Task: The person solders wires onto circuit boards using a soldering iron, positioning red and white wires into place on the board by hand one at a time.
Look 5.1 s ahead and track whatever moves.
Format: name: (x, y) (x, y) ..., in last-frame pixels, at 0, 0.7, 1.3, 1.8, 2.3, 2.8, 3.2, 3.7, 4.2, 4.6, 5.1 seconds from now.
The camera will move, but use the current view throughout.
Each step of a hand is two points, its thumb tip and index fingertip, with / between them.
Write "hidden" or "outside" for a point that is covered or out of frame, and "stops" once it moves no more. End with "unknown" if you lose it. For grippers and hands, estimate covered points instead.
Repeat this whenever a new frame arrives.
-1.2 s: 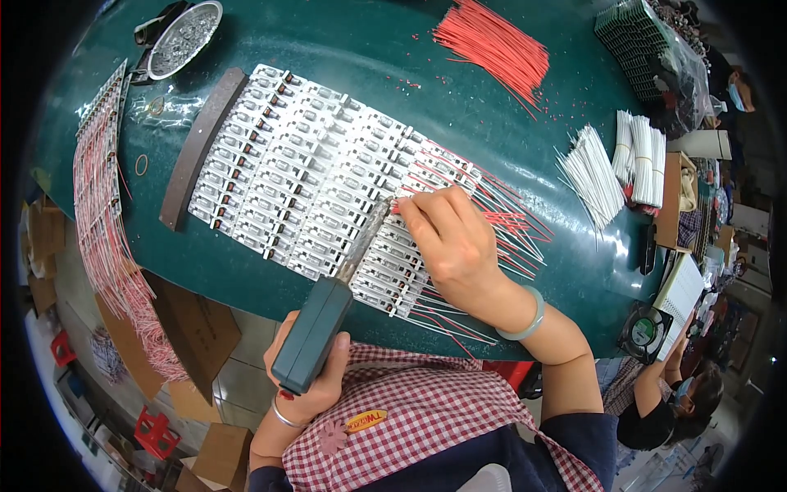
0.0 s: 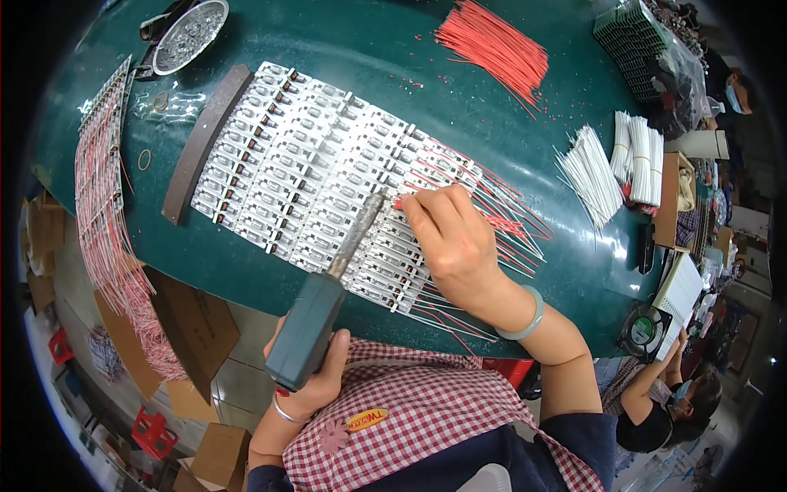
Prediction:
green-handled soldering iron: (321, 301) (324, 304) (323, 306) (314, 313) (328, 310) (313, 317) (316, 318) (327, 315) (312, 323) (320, 323) (326, 318)
small bunch of red wires: (491, 221) (485, 228) (485, 230) (484, 240) (481, 241) (480, 241) (479, 255) (476, 253) (477, 254) (473, 268) (472, 269)
left hand: (338, 335)/(323, 309) (338, 337)/(327, 324) (339, 341)/(327, 326) (333, 343)/(319, 327) (337, 343)/(329, 330) (332, 347)/(319, 329) (332, 350)/(319, 334) (337, 348)/(327, 333) (331, 354)/(316, 333) (331, 354)/(320, 339) (334, 352)/(325, 337)
right hand: (421, 231)/(408, 198) (412, 240)/(404, 210) (412, 239)/(405, 209) (409, 247)/(403, 218) (408, 251)/(399, 219) (409, 251)/(400, 218) (410, 257)/(392, 231) (404, 256)/(394, 228) (404, 257)/(393, 230) (398, 264)/(388, 241) (398, 262)/(390, 238)

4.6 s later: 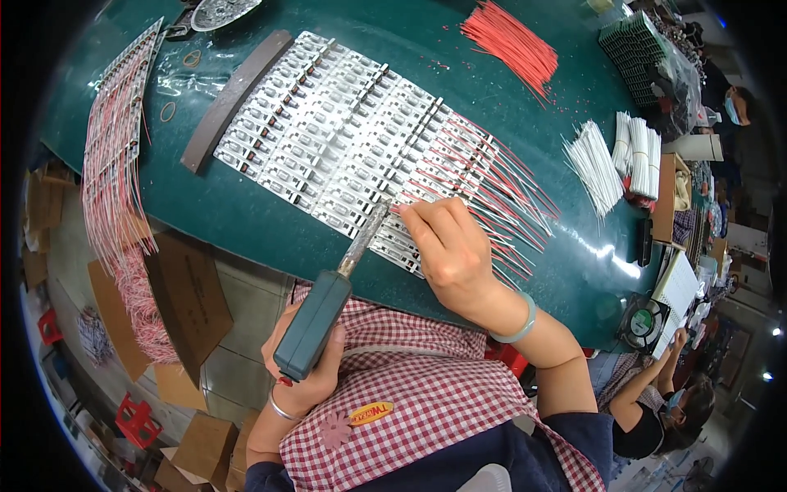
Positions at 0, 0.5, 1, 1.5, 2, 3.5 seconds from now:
green-handled soldering iron: (327, 296) (334, 292) (319, 302) (329, 298) (318, 302) (294, 304)
small bunch of red wires: (491, 239) (490, 241) (492, 247) (488, 253) (488, 253) (508, 258)
left hand: (337, 331)/(326, 314) (340, 329)/(332, 312) (334, 336)/(322, 316) (337, 334)/(328, 319) (333, 338)/(322, 322) (316, 342)/(294, 312)

